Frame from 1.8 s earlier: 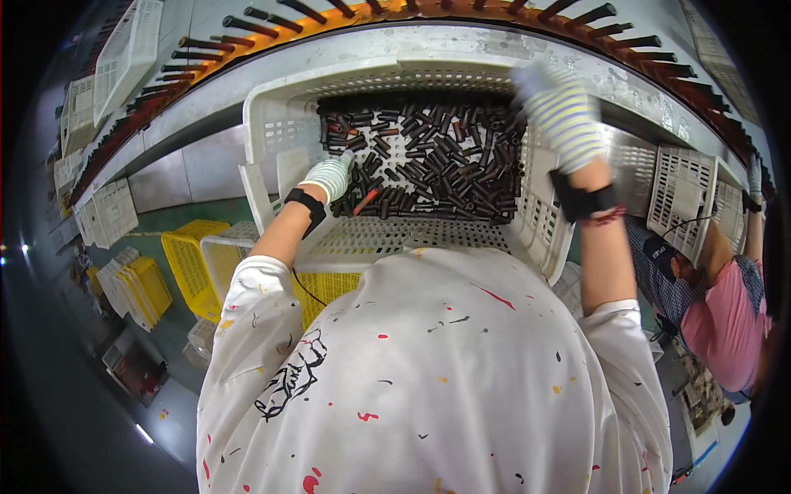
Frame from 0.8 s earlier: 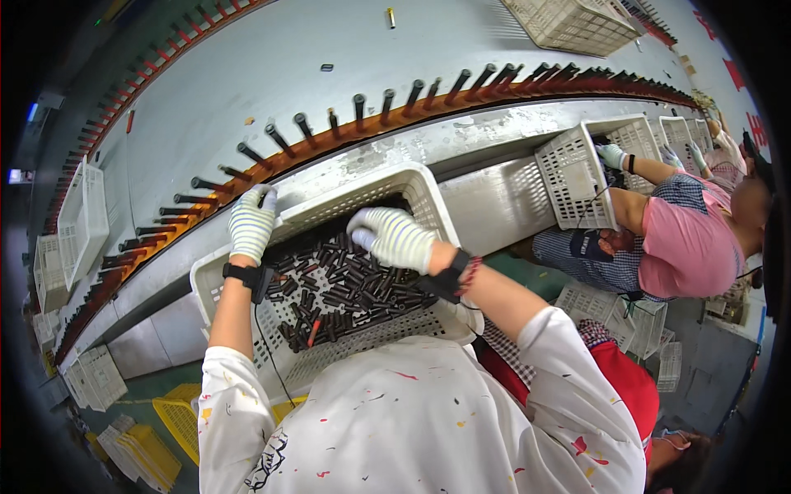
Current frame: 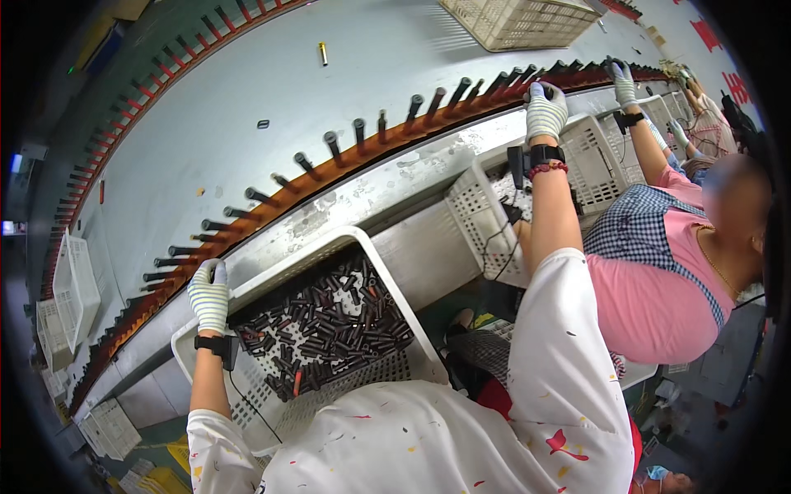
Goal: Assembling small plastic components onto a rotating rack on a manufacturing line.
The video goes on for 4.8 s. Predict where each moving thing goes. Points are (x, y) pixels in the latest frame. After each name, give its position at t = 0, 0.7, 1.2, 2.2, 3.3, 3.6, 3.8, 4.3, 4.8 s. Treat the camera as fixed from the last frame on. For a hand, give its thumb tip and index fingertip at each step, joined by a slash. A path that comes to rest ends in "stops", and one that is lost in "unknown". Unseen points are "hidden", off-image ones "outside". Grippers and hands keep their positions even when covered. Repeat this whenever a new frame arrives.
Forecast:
white perforated crate of black tubes: (315, 333) (315, 333) (315, 333) (320, 315) (302, 316) (306, 318) (306, 318) (306, 316) (283, 319)
small black plastic tube: (545, 90) (497, 106) (510, 74) hidden hidden hidden hidden hidden hidden
left hand: (220, 263)/(218, 262) (218, 261)/(217, 258) (220, 262)/(218, 260) (221, 271)/(222, 264) (212, 264)/(213, 258) (184, 313)/(181, 304) (217, 352)/(215, 344) (229, 371)/(228, 364) (211, 362)/(209, 355)
right hand: (532, 84)/(534, 85) (496, 97)/(499, 96) (501, 74)/(508, 67) (386, 295)/(406, 271) (329, 331)/(331, 323) (345, 331)/(348, 325) (339, 348)/(339, 339) (318, 351)/(319, 343) (305, 354)/(306, 346)

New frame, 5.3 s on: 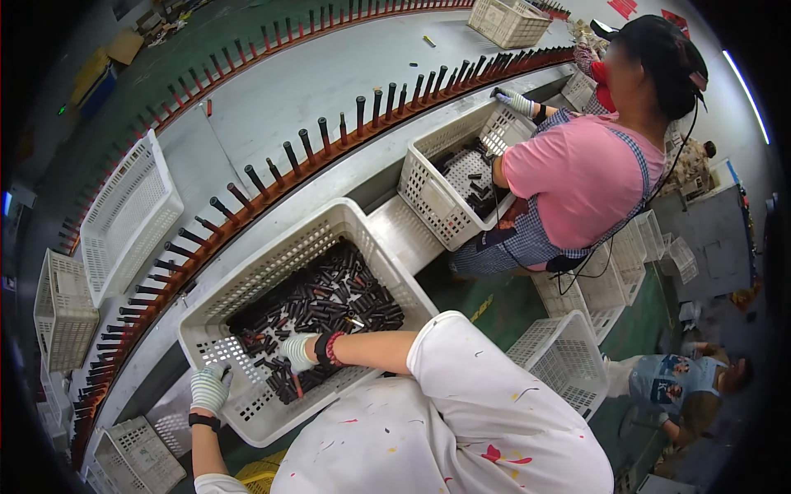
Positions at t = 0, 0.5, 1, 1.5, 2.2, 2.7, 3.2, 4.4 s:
white perforated crate of black tubes: (309, 321) (318, 323) (285, 343) (283, 351) stops
small black plastic tube: hidden (299, 316) (270, 305) (342, 204) (424, 80) hidden hidden hidden
left hand: (230, 375)/(226, 369) (247, 383)/(241, 377) (219, 392)/(218, 384) (166, 332)/(164, 326) (170, 329)/(172, 329) (171, 311)/(168, 308) (160, 303)/(163, 300) (209, 415)/(205, 411)
right hand: (295, 369)/(288, 357) (302, 329)/(299, 318) (267, 320)/(269, 306) (339, 213)/(340, 198) (415, 83)/(419, 78) (366, 110)/(375, 92) (328, 315)/(327, 305) (327, 206)/(331, 184)

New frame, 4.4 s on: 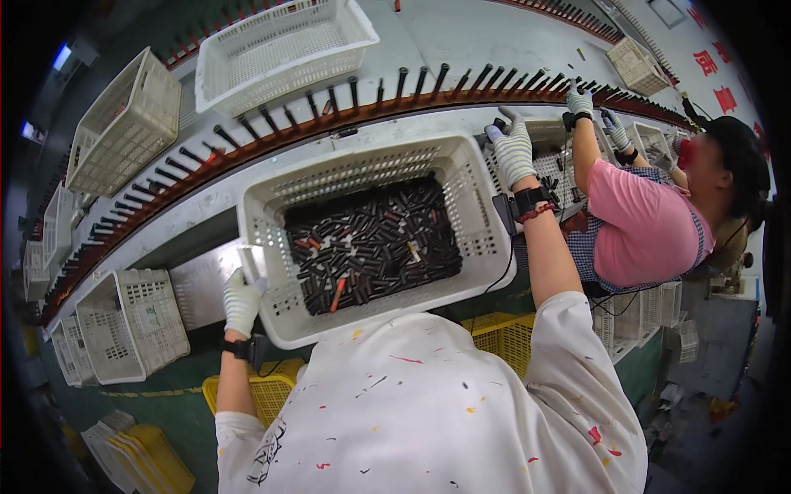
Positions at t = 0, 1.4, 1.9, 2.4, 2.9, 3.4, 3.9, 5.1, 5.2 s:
small black plastic tube: (502, 122) (399, 177) (517, 122) (573, 85) hidden hidden hidden hidden hidden
small black plastic tube: hidden hidden hidden hidden hidden hidden hidden (453, 232) (464, 216)
left hand: (260, 281)/(254, 276) (396, 186)/(397, 168) (360, 243)/(343, 213) (370, 299)/(369, 284) (385, 233)/(386, 232) (410, 219)/(414, 208) (354, 260)/(362, 236) (313, 273)/(304, 270) (305, 278)/(299, 274)
right hand: (489, 127)/(496, 113) (411, 204)/(403, 179) (513, 119)/(512, 113) (565, 81)/(569, 77) (504, 107)/(504, 98) (456, 173)/(452, 168) (477, 225)/(474, 229) (451, 232)/(449, 224) (459, 218)/(457, 215)

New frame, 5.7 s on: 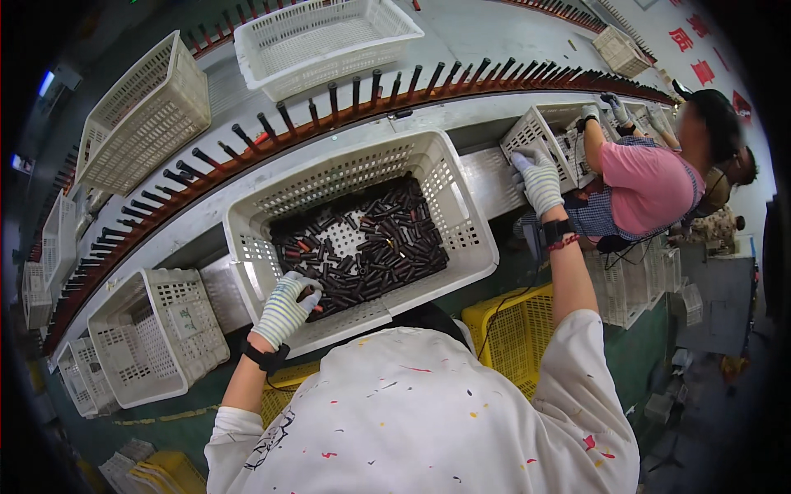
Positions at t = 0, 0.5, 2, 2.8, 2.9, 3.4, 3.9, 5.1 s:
small black plastic tube: (524, 156) (488, 72) hidden hidden hidden hidden hidden hidden
small black plastic tube: (308, 291) (329, 292) hidden (393, 189) (398, 194) (509, 194) (538, 91) hidden
left hand: (318, 293)/(317, 287) (341, 295)/(338, 291) (370, 284)/(370, 279) (391, 182)/(397, 191) (397, 187)/(401, 198) (398, 255)/(393, 255) (401, 275)/(402, 240) (409, 261)/(409, 241)
right hand: (515, 159)/(513, 155) (475, 70)/(478, 73) (508, 74)/(513, 75) (407, 204)/(392, 176) (409, 208)/(399, 182) (502, 195)/(504, 187) (529, 89)/(532, 85) (496, 131)/(501, 120)

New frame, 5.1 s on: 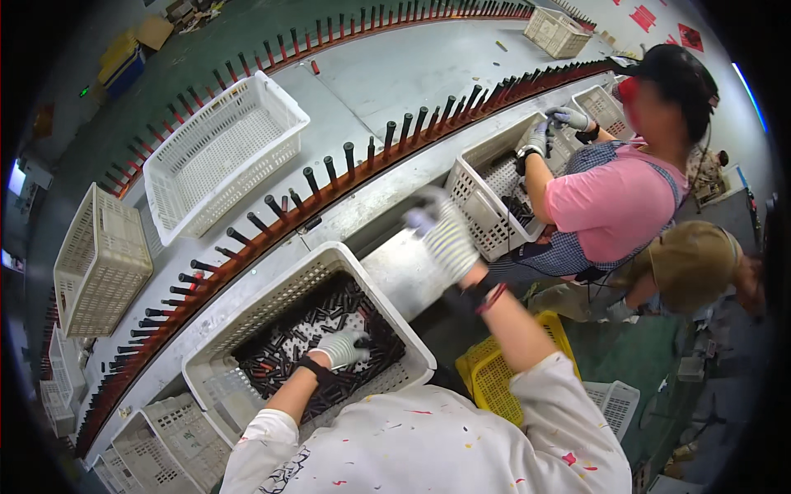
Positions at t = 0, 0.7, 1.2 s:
left hand: (365, 359)/(363, 336) (352, 367)/(353, 362) (341, 397)/(346, 390)
right hand: (411, 214)/(417, 193) (438, 119)/(441, 114) (400, 140)/(405, 125)

